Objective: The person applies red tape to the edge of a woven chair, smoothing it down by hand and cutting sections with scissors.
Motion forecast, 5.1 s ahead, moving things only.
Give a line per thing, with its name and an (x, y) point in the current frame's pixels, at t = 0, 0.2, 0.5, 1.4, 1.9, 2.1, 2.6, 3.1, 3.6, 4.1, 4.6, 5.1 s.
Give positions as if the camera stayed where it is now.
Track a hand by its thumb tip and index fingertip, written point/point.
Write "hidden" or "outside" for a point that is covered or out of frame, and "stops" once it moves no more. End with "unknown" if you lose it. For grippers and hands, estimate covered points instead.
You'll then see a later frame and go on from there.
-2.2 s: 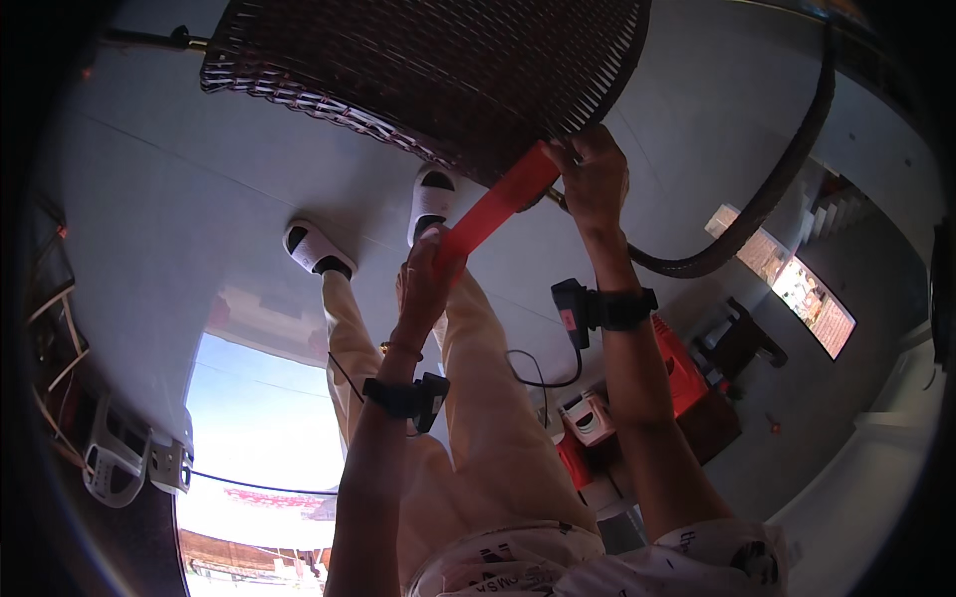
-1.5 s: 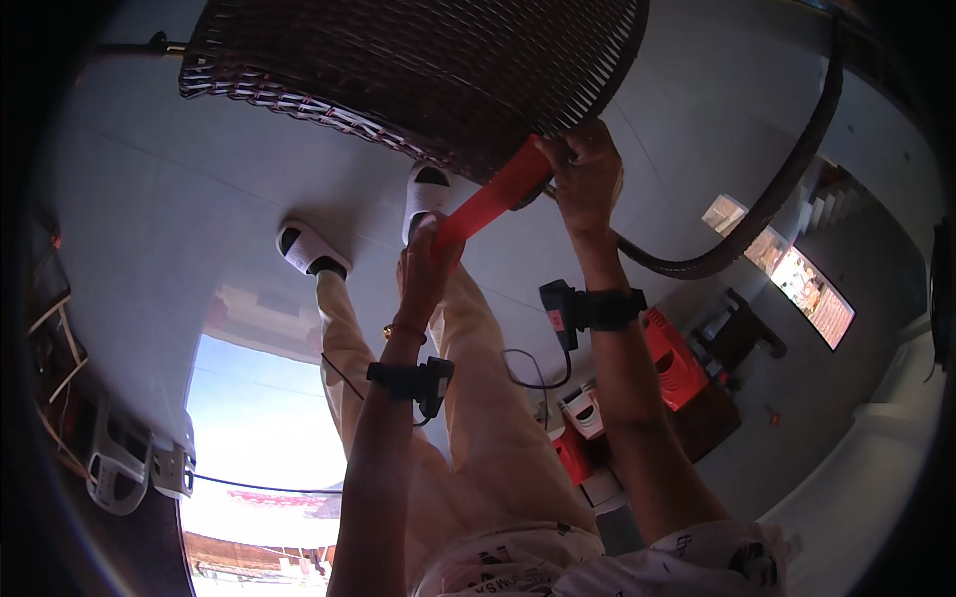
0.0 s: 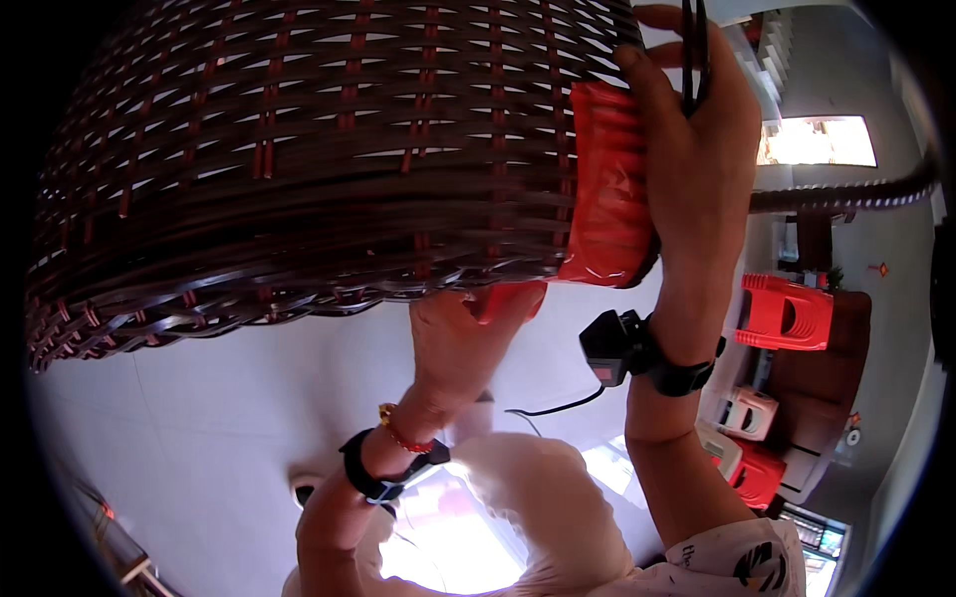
red tape roll: (505, 303) (503, 274) (502, 253) (511, 249) (514, 272) (507, 276) (516, 278) (510, 286) (502, 290) (496, 293) stops
small metal snip scissors: (695, 52) (714, 76) (841, 235) (643, 228) (613, 341) (598, 332) (578, 324) (565, 325) (557, 326) (553, 331) (563, 335) (556, 331)
left hand: (531, 295)/(514, 277) (541, 274)/(502, 226) (520, 249)/(498, 202) (527, 239)/(512, 192) (529, 234)/(519, 216) (528, 235)/(521, 221) (534, 245)/(527, 218) (529, 252)/(514, 219) (520, 246)/(514, 222) (515, 247)/(514, 222) (514, 253)/(512, 227) (519, 258)/(513, 241)
right hand: (629, 65)/(636, 29) (655, 47)/(679, 13) (720, 126)/(733, 74) (594, 152)/(569, 84) (620, 275)/(604, 266) (602, 265)/(595, 258) (580, 258)/(575, 244) (559, 258)/(560, 248) (553, 259)/(554, 251) (544, 260)/(549, 249) (552, 269)/(552, 251) (535, 268)/(540, 243)

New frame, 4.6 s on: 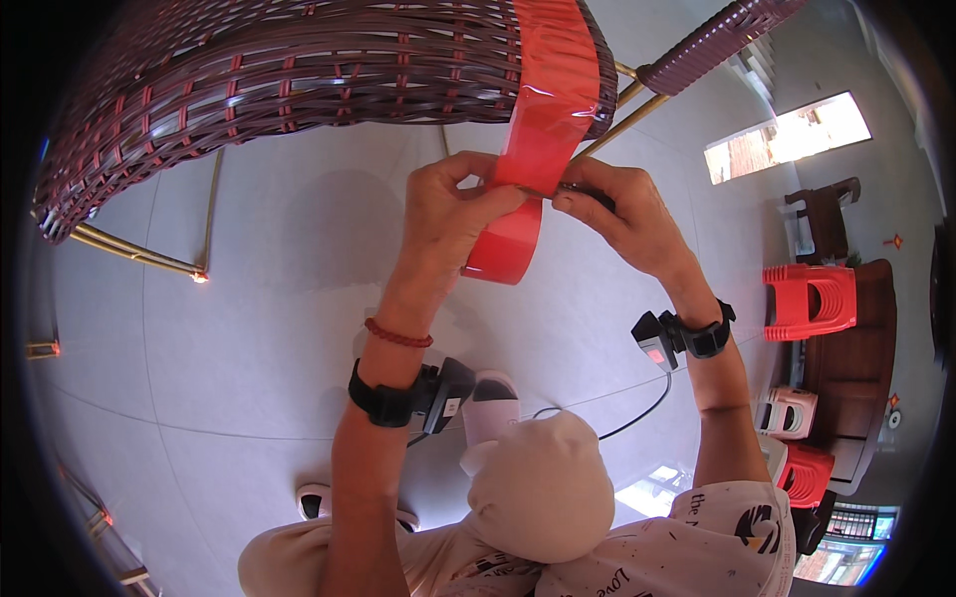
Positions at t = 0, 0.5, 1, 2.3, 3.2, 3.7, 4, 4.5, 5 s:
red tape roll: (503, 242) (507, 246) (388, 254) (396, 273) (370, 268) (372, 264) (379, 265) (383, 269) (369, 278)
small metal snip scissors: (565, 193) (554, 187) (502, 330) (506, 350) stops
left hand: (521, 192)/(517, 175) (527, 200)/(521, 190) (415, 223)/(400, 220) (429, 240)/(419, 225) (406, 223)/(394, 220) (406, 229)/(399, 213) (417, 231)/(406, 219) (406, 234)/(397, 228) (394, 243)/(383, 242)
right hand: (559, 201)/(558, 192) (542, 202)/(545, 184) (503, 342)/(507, 330) (532, 89)/(557, 18) (555, 144)/(542, 121) (557, 136)/(543, 123) (535, 90)/(523, 126) (542, 189)/(538, 195) (549, 67)/(547, 14)

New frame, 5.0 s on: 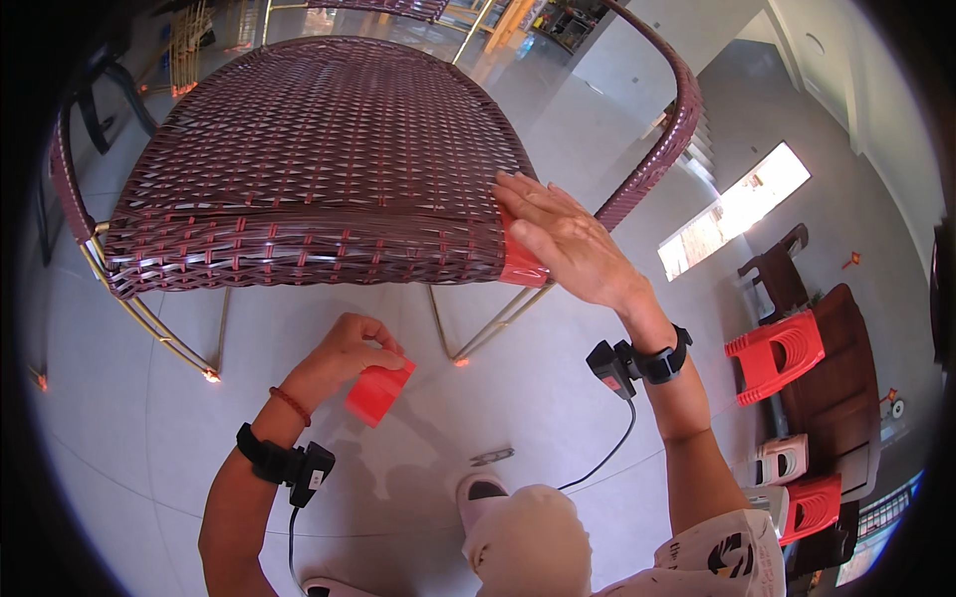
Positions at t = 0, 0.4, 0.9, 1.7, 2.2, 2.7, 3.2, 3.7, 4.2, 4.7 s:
red tape roll: (378, 390) (378, 390) (382, 387) (370, 388) (378, 384) (378, 391) (374, 399) (367, 380) (403, 377) (433, 373)
left hand: (398, 363)/(388, 362) (398, 365)/(389, 364) (402, 361)/(395, 360) (395, 360)/(386, 360) (397, 359)/(390, 356) (401, 369)/(397, 362) (393, 374)/(392, 361) (387, 352)/(380, 350) (416, 337)/(413, 339) (449, 387)/(429, 329)
right hand: (508, 235)/(505, 186) (449, 299)/(498, 219) (474, 234)/(505, 177) (486, 199)/(502, 160) (494, 286)/(504, 185) (418, 300)/(463, 183) (263, 267)/(300, 170) (288, 220)/(332, 166) (426, 358)/(428, 336) (448, 345)/(450, 338)

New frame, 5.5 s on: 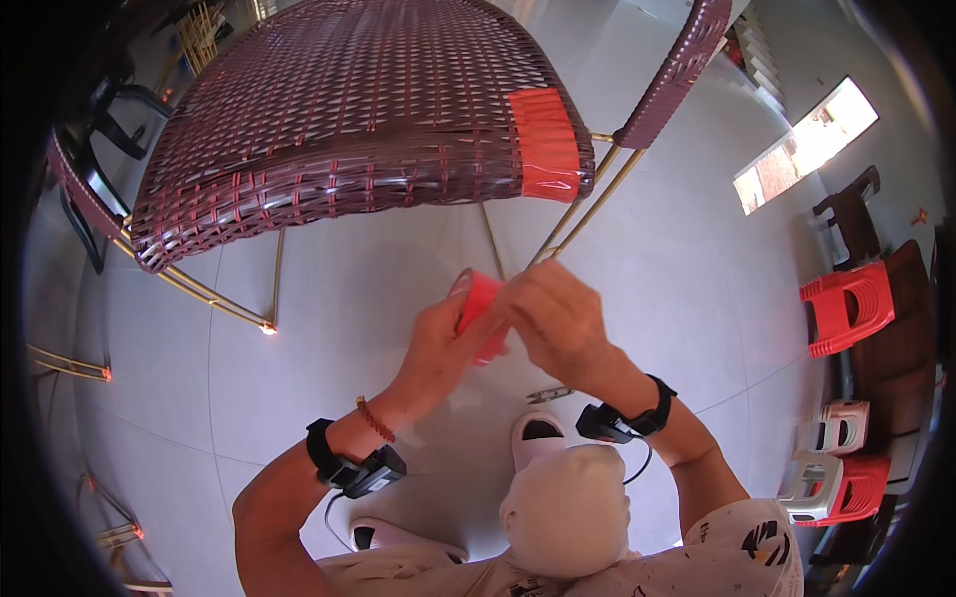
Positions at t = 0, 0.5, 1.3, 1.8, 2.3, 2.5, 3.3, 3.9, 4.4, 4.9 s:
red tape roll: (480, 316) (500, 310) (465, 305) (481, 309) (489, 332) (487, 331) (479, 322) stops
left hand: (501, 316)/(502, 319) (507, 328)/(510, 322) (497, 322)/(489, 307) (491, 332)/(494, 324) (509, 348)/(512, 342) (508, 347)/(511, 342) (502, 338)/(506, 333) (502, 334)/(506, 330) stops
right hand: (511, 315)/(510, 305) (562, 270)/(569, 259) (537, 91)/(542, 83) (482, 25)/(484, 18) (482, 57)/(483, 51) (479, 59)/(479, 53) (464, 84)/(465, 72) (472, 90)/(478, 71) (492, 54)/(496, 46) (516, 155)/(513, 98)

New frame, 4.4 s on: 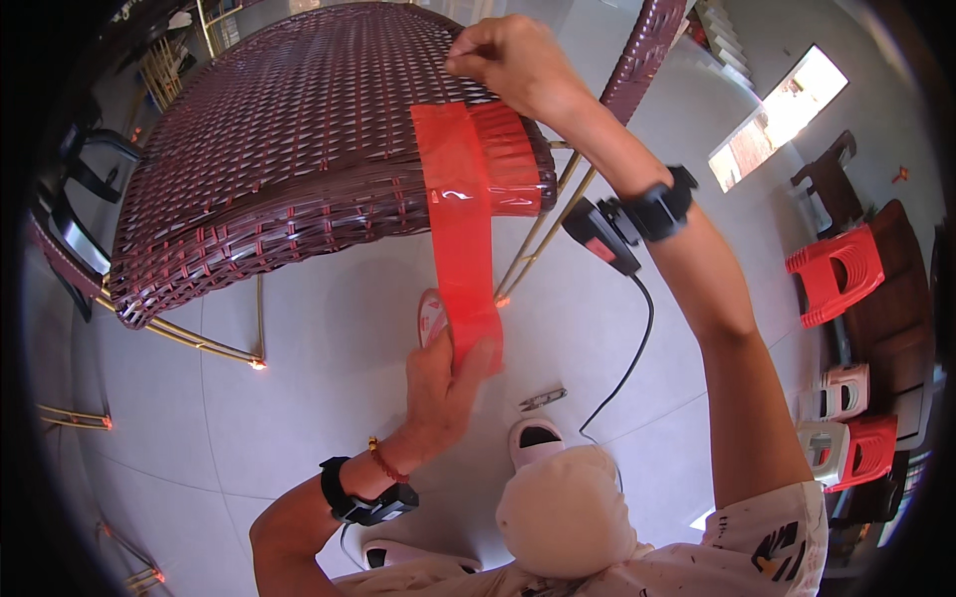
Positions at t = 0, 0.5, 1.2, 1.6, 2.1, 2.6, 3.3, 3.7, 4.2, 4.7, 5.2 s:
red tape roll: (460, 331) (459, 335) (457, 328) (457, 325) (459, 324) (459, 321) (456, 308) (444, 266) (440, 222) (447, 204) (447, 231)
left hand: (486, 342)/(489, 337) (483, 345)/(487, 339) (485, 338)/(488, 327) (484, 332)/(484, 320) (488, 333)/(490, 325) (485, 332)/(484, 328) (481, 322)/(487, 306) (467, 276)/(465, 259) (467, 224)/(468, 215) (454, 199)/(419, 175) (457, 224)/(441, 192)
right hand: (449, 71)/(453, 62) (479, 175)/(473, 114) (468, 283)/(452, 175) (482, 234)/(479, 139) (426, 131)/(425, 87) (414, 187)/(454, 156) (512, 299)/(500, 292) (465, 261)/(470, 241) (470, 212)/(474, 200) (490, 235)/(491, 213) (566, 405)/(553, 390)

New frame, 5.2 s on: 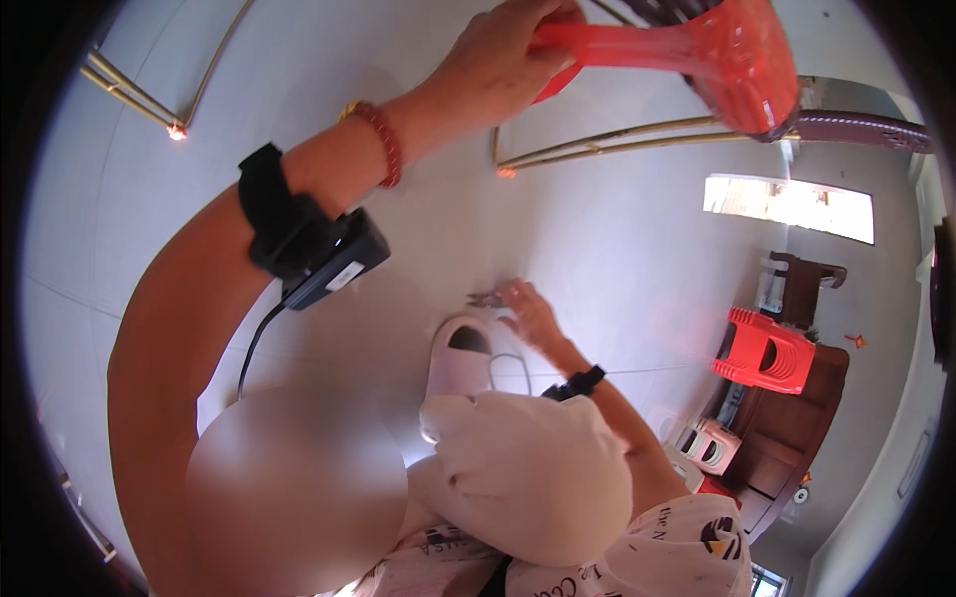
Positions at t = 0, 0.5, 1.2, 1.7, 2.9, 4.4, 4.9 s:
red tape roll: (553, 57) (543, 88) (541, 97) (540, 97) (472, 114) (347, 40) (347, 36)
small metal snip scissors: (487, 300) (574, 219) (624, 108) (603, 88) (584, 110) (515, 302) (515, 302)
left hand: (569, 58)/(584, 14) (571, 78)/(561, 64) (571, 83)/(563, 73) (571, 81)/(562, 81) (500, 98)/(504, 95) outside outside
right hand: (503, 316)/(499, 294) (577, 238)/(564, 217) (627, 124)/(623, 109) (610, 107)/(606, 99) (581, 128)/(578, 112) (619, 53)/(613, 6) (659, 65)/(666, 16)

